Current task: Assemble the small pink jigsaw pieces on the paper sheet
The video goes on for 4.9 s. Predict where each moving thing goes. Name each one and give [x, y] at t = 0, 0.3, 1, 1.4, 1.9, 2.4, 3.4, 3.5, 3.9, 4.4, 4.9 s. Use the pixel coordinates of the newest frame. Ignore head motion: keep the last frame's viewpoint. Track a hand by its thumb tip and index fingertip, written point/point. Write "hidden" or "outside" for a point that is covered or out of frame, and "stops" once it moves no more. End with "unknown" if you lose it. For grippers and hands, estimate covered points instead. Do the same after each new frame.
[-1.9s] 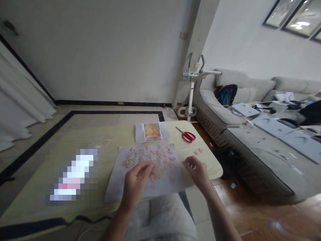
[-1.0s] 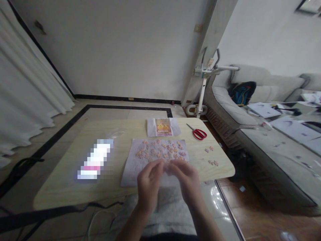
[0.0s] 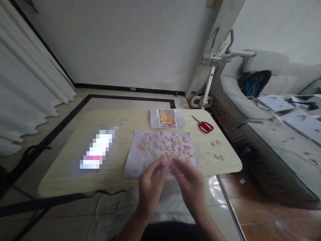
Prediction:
strip of joined pink jigsaw pieces: [168, 163] [168, 161] [168, 162] [167, 163] [169, 166] [168, 171] [162, 166] [163, 166] [167, 165] [169, 167] [168, 168]
left hand: [166, 165]/[164, 158] [166, 164]/[163, 158] [165, 165]/[162, 160] [166, 164]/[162, 160] [170, 166]/[167, 164] [167, 168]/[167, 170] [161, 161]/[161, 164] [163, 161]/[163, 165] [165, 162]/[166, 165] [166, 163]/[167, 165] [167, 165]/[168, 167]
right hand: [172, 167]/[172, 161] [172, 167]/[171, 161] [170, 169]/[170, 162] [172, 168]/[169, 162] [174, 170]/[171, 164] [180, 173]/[178, 162] [187, 152]/[189, 153] [181, 157]/[184, 159] [173, 164]/[174, 166] [173, 166]/[172, 167] [173, 168]/[170, 168]

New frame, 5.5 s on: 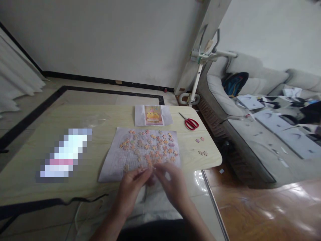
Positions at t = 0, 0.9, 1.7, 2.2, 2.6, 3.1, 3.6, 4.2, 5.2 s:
strip of joined pink jigsaw pieces: [152, 171] [150, 170] [151, 174] [151, 179] [138, 181] [115, 172] [115, 168] [125, 172] hidden
left hand: [152, 168]/[154, 175] [149, 167]/[151, 174] [152, 169]/[154, 176] [148, 176]/[148, 189] [137, 176]/[139, 183] [112, 168]/[117, 171] [113, 165]/[118, 170] [126, 167]/[130, 177] [132, 172]/[132, 193]
right hand: [156, 171]/[153, 168] [199, 140]/[200, 139] [186, 153]/[185, 150] [157, 181]/[155, 180] [159, 179]/[154, 179] [145, 176]/[137, 170] [137, 166]/[131, 162] [132, 175]/[125, 165] [132, 180]/[135, 184]

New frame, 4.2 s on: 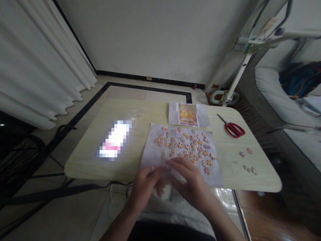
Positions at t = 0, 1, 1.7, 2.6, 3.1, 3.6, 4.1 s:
left hand: [164, 166]/[165, 176] [170, 173]/[167, 193] [168, 174]/[170, 194] [153, 173]/[156, 172] [158, 173]/[163, 169] [165, 170]/[166, 167] [163, 170]/[166, 167]
right hand: [170, 176]/[165, 164] [169, 180]/[169, 185] [166, 179]/[164, 182] [167, 170]/[168, 174] [171, 169]/[168, 169] [177, 166]/[177, 171] [176, 168]/[176, 173]

